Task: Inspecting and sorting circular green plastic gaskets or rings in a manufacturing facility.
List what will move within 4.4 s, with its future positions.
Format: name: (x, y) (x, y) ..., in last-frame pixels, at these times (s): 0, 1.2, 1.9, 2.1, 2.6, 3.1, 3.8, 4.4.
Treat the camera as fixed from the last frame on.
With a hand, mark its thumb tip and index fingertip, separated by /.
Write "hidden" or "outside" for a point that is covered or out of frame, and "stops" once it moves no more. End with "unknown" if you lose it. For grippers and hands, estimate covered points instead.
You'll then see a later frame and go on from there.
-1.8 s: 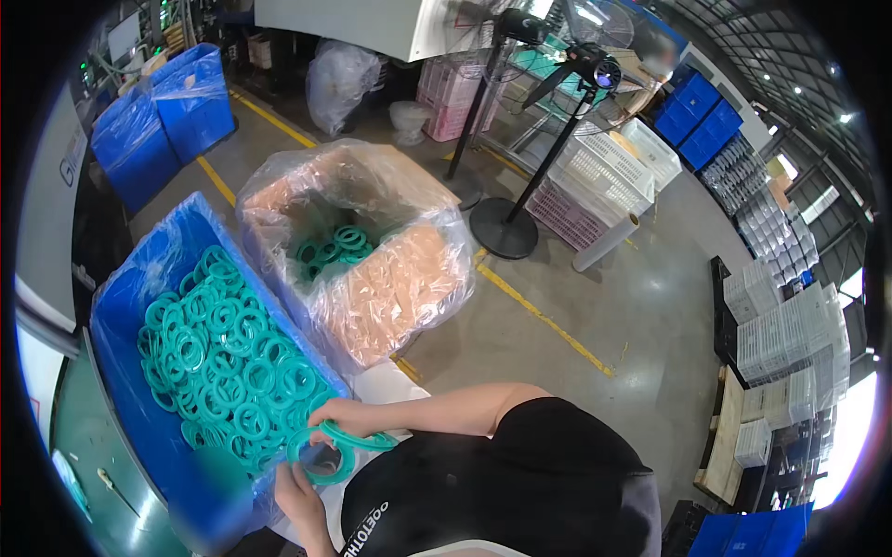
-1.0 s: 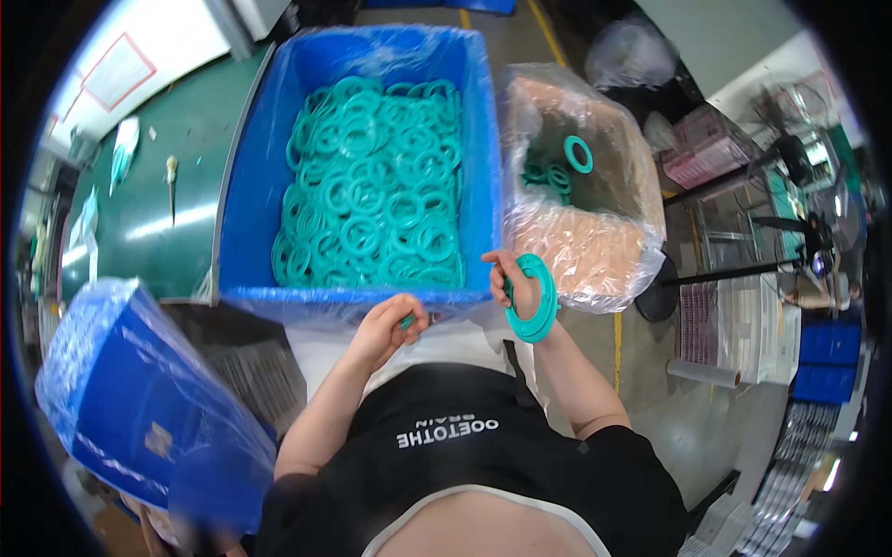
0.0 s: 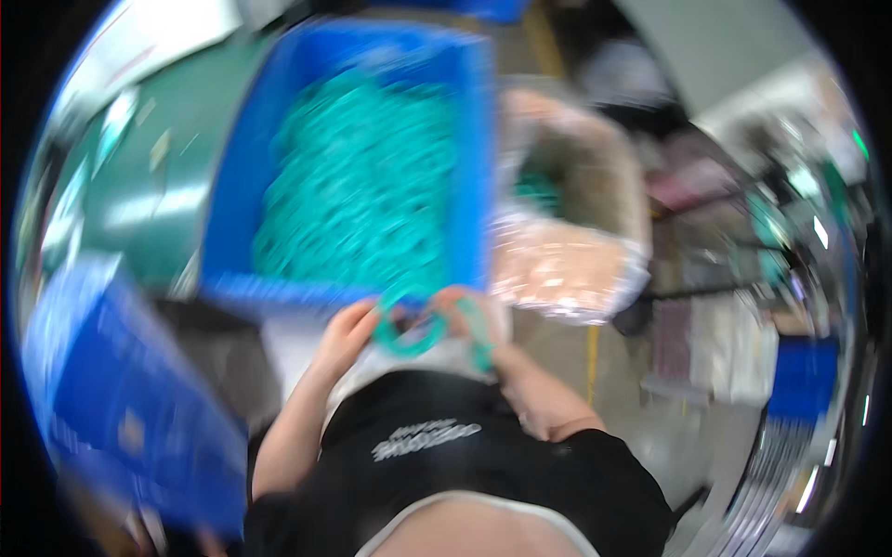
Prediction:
green plastic ring: (475, 334) (443, 348) (453, 311) (417, 343) (405, 318) (397, 343) (393, 336) (393, 292)
green plastic ring: (408, 324) (397, 329) (594, 217) hidden hidden hidden hidden hidden
left hand: (379, 313)/(392, 315) (360, 301)/(351, 307) (375, 312)/(377, 319) (392, 317)/(397, 328) (374, 307)/(380, 318) (373, 309)/(379, 328) (367, 303)/(372, 318) (363, 303)/(367, 300)
right hand: (444, 302)/(437, 307) (419, 314)/(421, 321) (452, 280)/(452, 271) (409, 313)/(413, 300) (417, 304)/(420, 286) (404, 325)/(395, 305) (410, 312)/(405, 302) (426, 294)/(420, 290)

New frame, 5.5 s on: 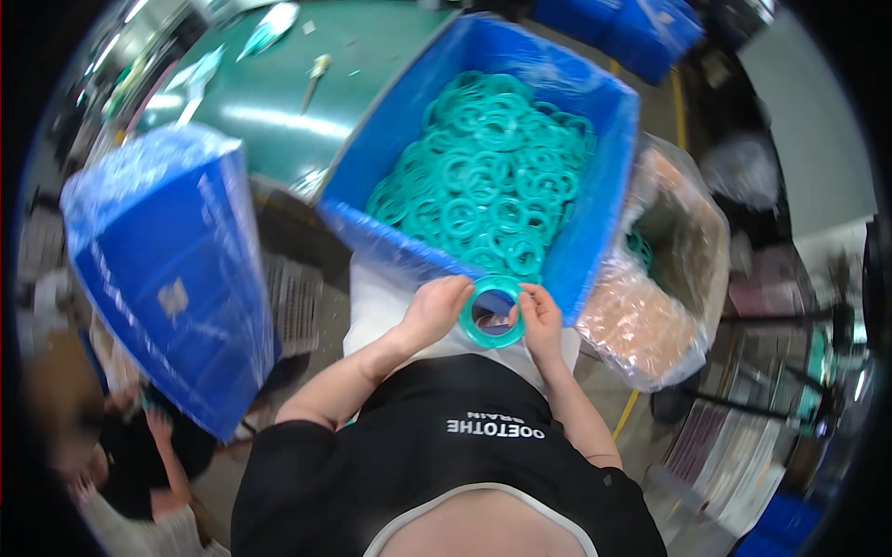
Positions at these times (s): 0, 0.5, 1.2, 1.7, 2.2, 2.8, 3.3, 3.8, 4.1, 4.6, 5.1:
green plastic ring: (493, 311) (470, 249) (434, 234) (446, 224) (448, 221) (445, 226) (451, 231) (543, 217) (675, 253) hidden hidden
left hand: (468, 289)/(463, 288) (393, 285)/(404, 292) (331, 405)/(336, 407) (327, 438)/(331, 438) (302, 439)/(308, 438) (301, 436)/(302, 430) (311, 404)/(313, 396) (336, 201)/(326, 170) (344, 148)/(346, 107) stops
right hand: (520, 297)/(514, 289) (486, 230)/(482, 223) (449, 208)/(444, 207) (458, 202)/(455, 202) (458, 200)/(456, 200) (459, 202)/(457, 201) (465, 209)/(460, 208) (572, 205)/(565, 205) (683, 263)/(674, 254) (439, 192)/(441, 187) (415, 178)/(411, 172)

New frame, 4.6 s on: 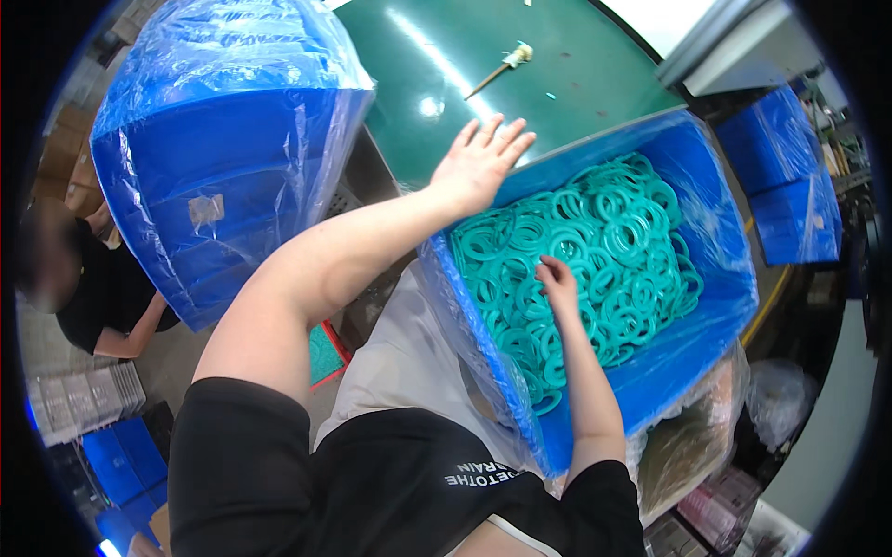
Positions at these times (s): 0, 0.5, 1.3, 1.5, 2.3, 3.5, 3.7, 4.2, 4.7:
stack of green plastic rings: hidden hidden hidden hidden hidden hidden hidden (523, 278) (540, 309)
left hand: (492, 167)/(532, 134) (492, 166)/(531, 132) (495, 169)/(535, 133) (494, 170)/(534, 134) (522, 173)/(541, 140) unknown
right hand: (543, 267)/(548, 260) (531, 229)/(531, 220) (532, 218)/(530, 210) (537, 225)/(536, 215) (519, 267)/(523, 238) (485, 282)/(488, 273) (494, 287)/(491, 273) (516, 291)/(536, 261) (538, 306)/(554, 287)

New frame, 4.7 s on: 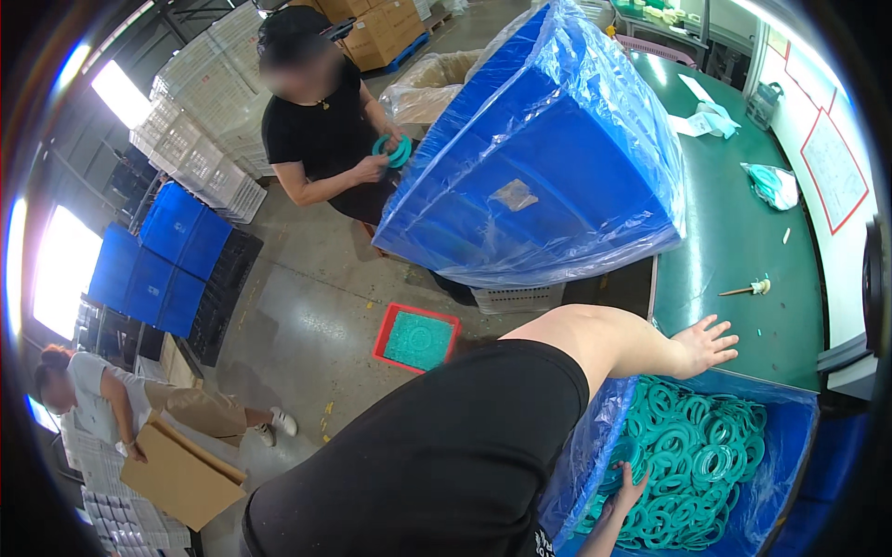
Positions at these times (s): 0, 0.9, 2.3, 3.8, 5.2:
stack of green plastic rings: (626, 466) (611, 536) (585, 542) outside outside
left hand: (707, 363)/(735, 352) (600, 512)/(619, 519) (601, 517)/(600, 518) (597, 511)/(578, 523) (609, 495)/(590, 497)
right hand: (629, 463)/(646, 459) (614, 548)/(628, 546) (575, 556)/outside outside outside

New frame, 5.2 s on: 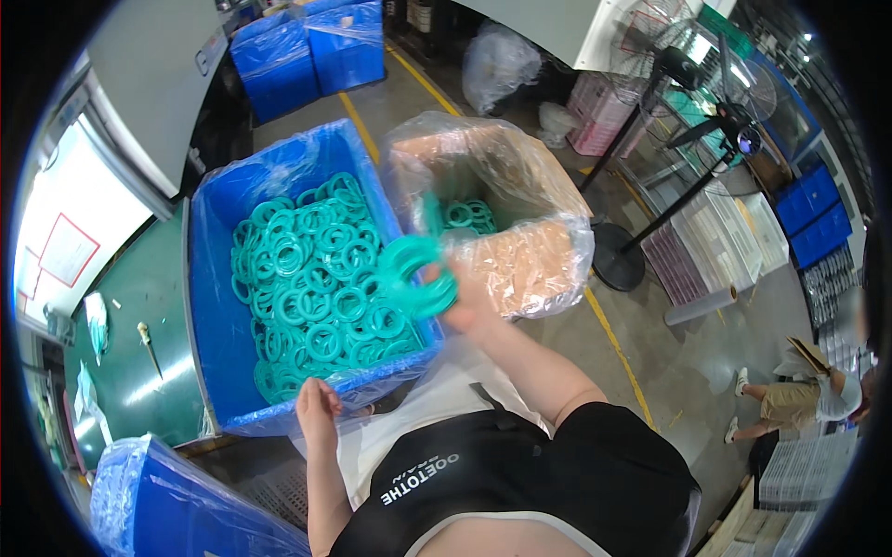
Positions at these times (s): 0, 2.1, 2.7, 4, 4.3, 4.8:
stack of green plastic rings: (415, 277) (370, 354) (362, 359) (380, 357) stops
left hand: (312, 379)/(327, 391) (340, 392)/(343, 386) (332, 386)/(336, 375) (356, 403)/(351, 402) (352, 406)/(347, 398) (352, 393)/(359, 384)
right hand: (444, 263)/(434, 262) (381, 356)/(370, 309) (382, 372)/(369, 325) (397, 323)/(389, 319) (388, 352)/(379, 322) (383, 369)/(381, 318)

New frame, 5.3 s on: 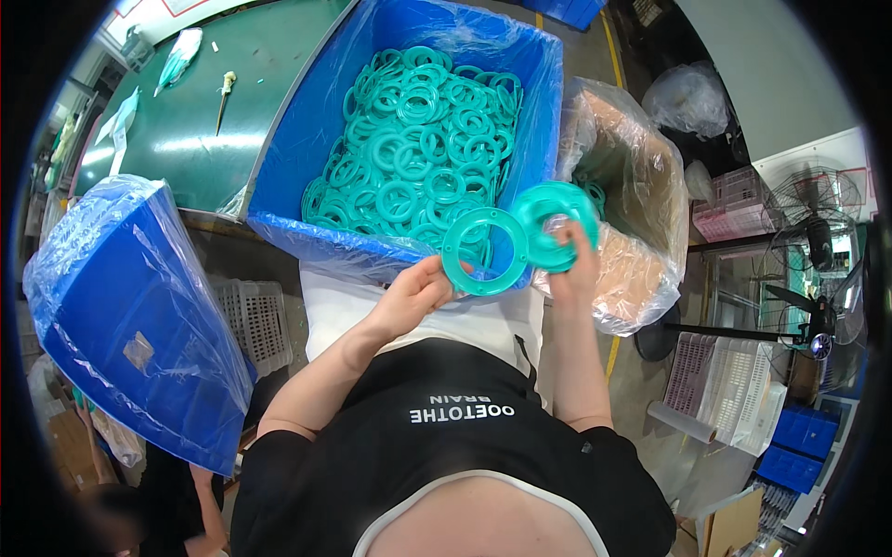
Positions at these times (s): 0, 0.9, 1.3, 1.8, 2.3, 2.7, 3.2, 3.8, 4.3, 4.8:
stack of green plastic rings: (555, 226) (476, 231) (482, 244) (545, 225) (502, 238) (501, 244) (490, 250) (529, 227) (495, 242) (493, 243)
green plastic ring: (484, 252) (451, 223) (451, 234) (651, 188) hidden hidden hidden hidden hidden hidden
green plastic ring: hidden hidden hidden hidden (477, 255) (473, 263) (460, 256) (596, 198) hidden hidden
left hand: (450, 280)/(468, 268) (417, 224)/(427, 240) (417, 239)/(412, 243) (424, 250)/(430, 271) (445, 261)/(460, 270) (439, 266)/(455, 269) (427, 244)/(423, 242) (457, 251)/(463, 263) (444, 247)/(454, 267) (430, 239)/(428, 239)
right hand: (556, 231)/(566, 211) (497, 212)/(497, 195) (484, 244)/(501, 207) (578, 220)/(572, 220) (503, 242)/(520, 213) (504, 249)/(521, 214) (492, 258)/(515, 218) (562, 221)/(561, 236) (495, 241)/(507, 209) (500, 244)/(515, 213)

